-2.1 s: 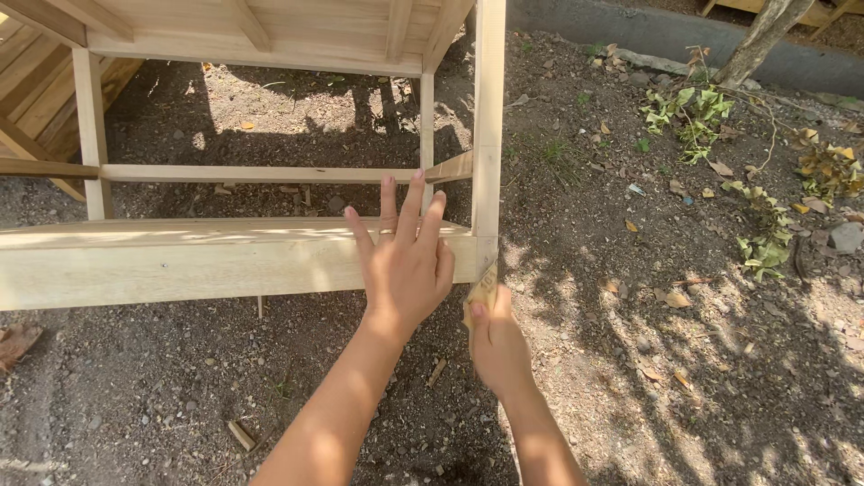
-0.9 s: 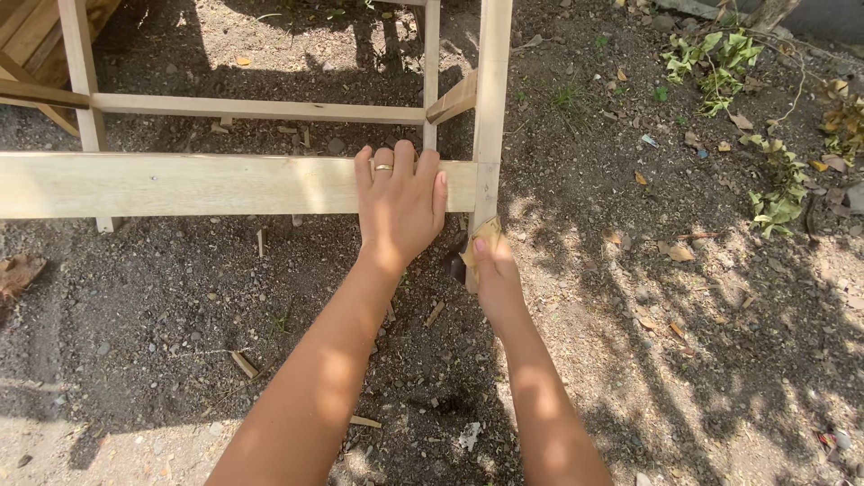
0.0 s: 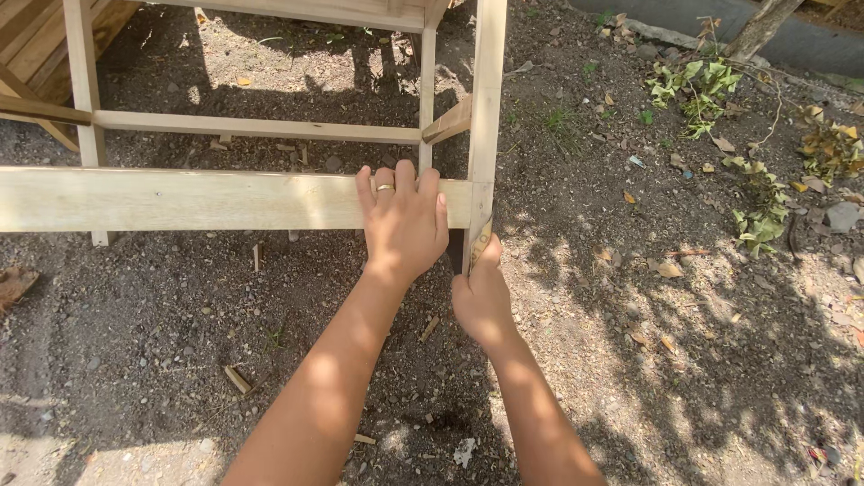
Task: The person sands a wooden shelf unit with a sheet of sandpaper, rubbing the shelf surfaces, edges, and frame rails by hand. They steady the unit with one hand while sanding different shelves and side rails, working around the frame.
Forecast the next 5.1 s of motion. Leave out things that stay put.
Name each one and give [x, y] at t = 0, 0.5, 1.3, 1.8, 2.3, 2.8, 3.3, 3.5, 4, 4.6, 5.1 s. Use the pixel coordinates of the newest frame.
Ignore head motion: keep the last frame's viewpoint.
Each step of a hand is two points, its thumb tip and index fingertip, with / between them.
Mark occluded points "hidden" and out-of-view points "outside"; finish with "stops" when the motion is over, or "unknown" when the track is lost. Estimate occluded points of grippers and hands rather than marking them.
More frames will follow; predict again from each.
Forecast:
sandpaper sheet, black with tan backing: [475, 248] [433, 301] [472, 279] [469, 275] [468, 269] [471, 315] [468, 318] [465, 307] [462, 284] [462, 256] [425, 242]
left hand: [441, 200]/[429, 182] [383, 269]/[420, 269] [483, 287]/[462, 246] [471, 283]/[462, 244] [474, 285]/[460, 242] [475, 325]/[452, 283] [464, 291]/[466, 285] [469, 302]/[459, 277] [470, 278]/[459, 249] [468, 267]/[462, 242] [412, 235]/[412, 212]
right hand: [465, 282]/[495, 232] [467, 327]/[456, 296] [482, 208]/[474, 202] [481, 206]/[477, 196] [481, 206]/[475, 193] [478, 206]/[480, 194] [480, 206]/[476, 194] [482, 207]/[479, 194] [482, 207]/[484, 193] [482, 203]/[479, 191] [479, 204]/[475, 189]

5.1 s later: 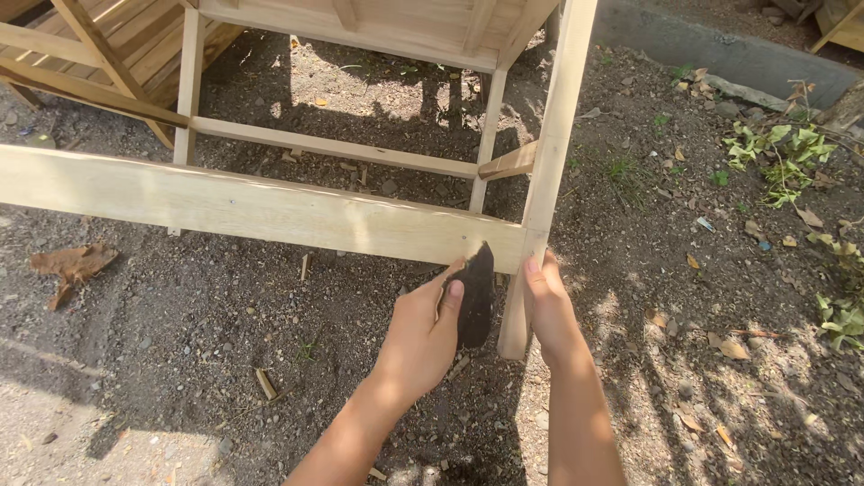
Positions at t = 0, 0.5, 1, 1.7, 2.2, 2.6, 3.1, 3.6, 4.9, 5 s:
sandpaper sheet, black with tan backing: [473, 294] [387, 244] [462, 246] [400, 241] [418, 243] [294, 233] [382, 234] [427, 235] [388, 251] [438, 260]
left hand: [461, 286]/[464, 261] [422, 267]/[425, 204] [484, 298]/[499, 236] [430, 285]/[450, 226] [460, 257]/[455, 217] [349, 226]/[344, 194] [435, 237]/[428, 199] [468, 253]/[461, 207] [423, 275]/[414, 224] [455, 300]/[462, 249]
right hand: [533, 260]/[530, 242] [513, 254]/[517, 245] [584, 262]/[557, 240] [555, 254]/[560, 229] [524, 223]/[565, 200] [520, 228]/[563, 208] [520, 234]/[562, 216] [520, 234]/[559, 215] stops

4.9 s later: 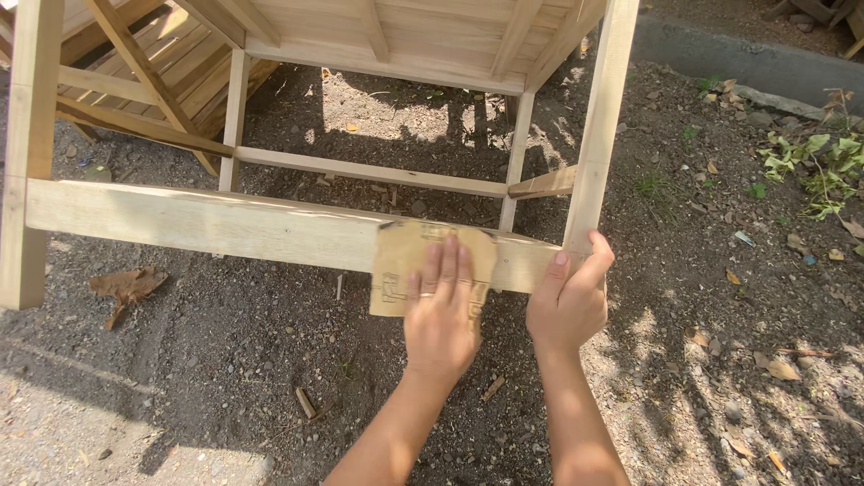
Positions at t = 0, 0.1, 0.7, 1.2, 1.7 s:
sandpaper sheet, black with tan backing: [429, 270] [478, 279] [373, 235] [380, 252] [373, 266]
left hand: [463, 293]/[455, 244] [496, 318]/[502, 267] [420, 242]/[412, 215] [418, 266]/[406, 212] [402, 298]/[389, 246]

